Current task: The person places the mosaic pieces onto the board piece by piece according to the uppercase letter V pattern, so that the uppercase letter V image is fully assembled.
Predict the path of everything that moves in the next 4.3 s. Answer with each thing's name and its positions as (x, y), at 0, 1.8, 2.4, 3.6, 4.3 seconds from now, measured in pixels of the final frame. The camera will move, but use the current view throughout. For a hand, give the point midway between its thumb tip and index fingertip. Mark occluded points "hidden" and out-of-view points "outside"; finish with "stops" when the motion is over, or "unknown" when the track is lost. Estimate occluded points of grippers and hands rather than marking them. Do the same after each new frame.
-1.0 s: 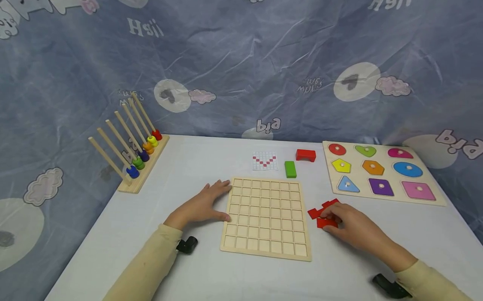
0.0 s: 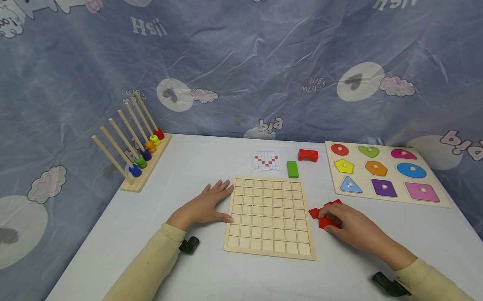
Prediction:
red square mosaic tile: (325, 223) (290, 219) (276, 224) (267, 233) (267, 233)
right hand: (328, 225) (295, 219) (280, 224) (271, 233) (270, 234)

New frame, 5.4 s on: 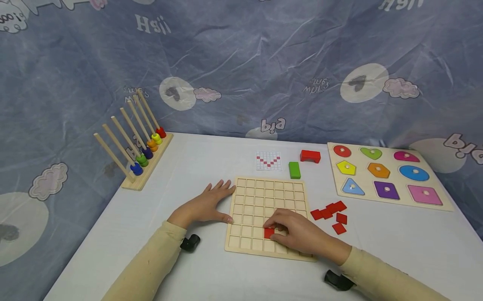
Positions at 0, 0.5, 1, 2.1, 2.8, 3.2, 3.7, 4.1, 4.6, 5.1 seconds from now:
red square mosaic tile: (317, 215) (317, 215) hidden (317, 214) (318, 214) (319, 215) (318, 214) (315, 210) (307, 211) (293, 214)
right hand: (271, 235) (276, 234) (293, 230) (321, 215) (321, 216) (321, 216) (321, 215) (319, 210) (311, 211) (299, 216)

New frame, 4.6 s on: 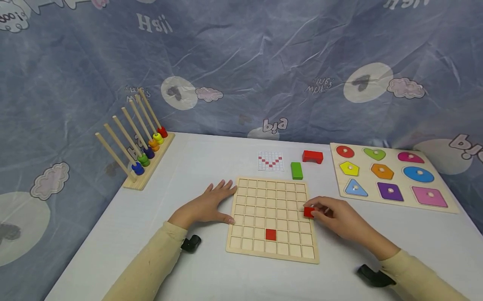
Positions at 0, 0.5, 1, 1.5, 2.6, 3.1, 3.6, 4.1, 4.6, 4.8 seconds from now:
red square mosaic tile: (309, 212) (295, 216) (280, 220) (267, 222) (260, 222) stops
right hand: (313, 212) (301, 217) (285, 220) (271, 222) (265, 222) (263, 223) (263, 223) (263, 223) (265, 222) (268, 221)

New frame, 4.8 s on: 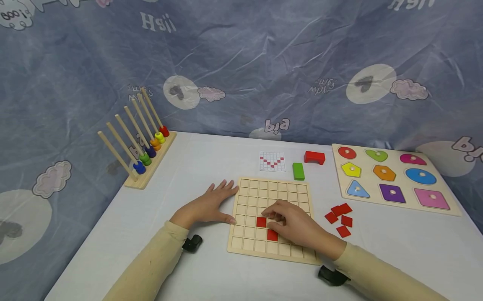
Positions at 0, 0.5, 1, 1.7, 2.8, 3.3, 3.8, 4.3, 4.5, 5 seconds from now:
red square mosaic tile: (331, 217) (331, 217) (331, 217) (331, 217) (327, 218) (327, 218) (325, 217) (322, 215) (318, 214) (306, 213)
right hand: (270, 222) (283, 223) (308, 220) (333, 217) (330, 219) (330, 221) (330, 217) (327, 212) (324, 212) (312, 213)

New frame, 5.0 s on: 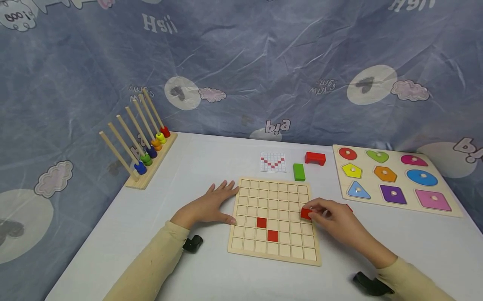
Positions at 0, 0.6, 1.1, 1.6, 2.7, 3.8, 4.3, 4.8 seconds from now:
red square mosaic tile: (306, 214) (289, 214) (275, 212) (261, 211) (251, 211) stops
right hand: (312, 213) (295, 213) (279, 210) (265, 209) (257, 212) (256, 212) (255, 211) (262, 211)

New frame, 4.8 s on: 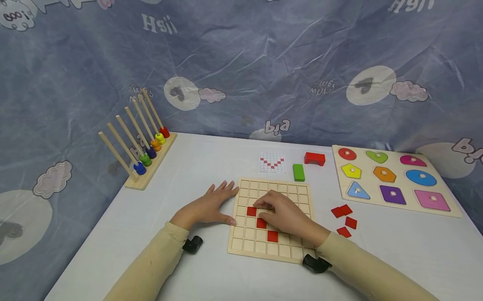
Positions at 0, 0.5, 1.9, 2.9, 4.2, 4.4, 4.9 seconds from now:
red square mosaic tile: (344, 232) (344, 232) hidden (329, 225) (327, 224) (325, 222) (316, 212)
right hand: (262, 212) (274, 214) (337, 227) (332, 228) (330, 226) (329, 223) (323, 213)

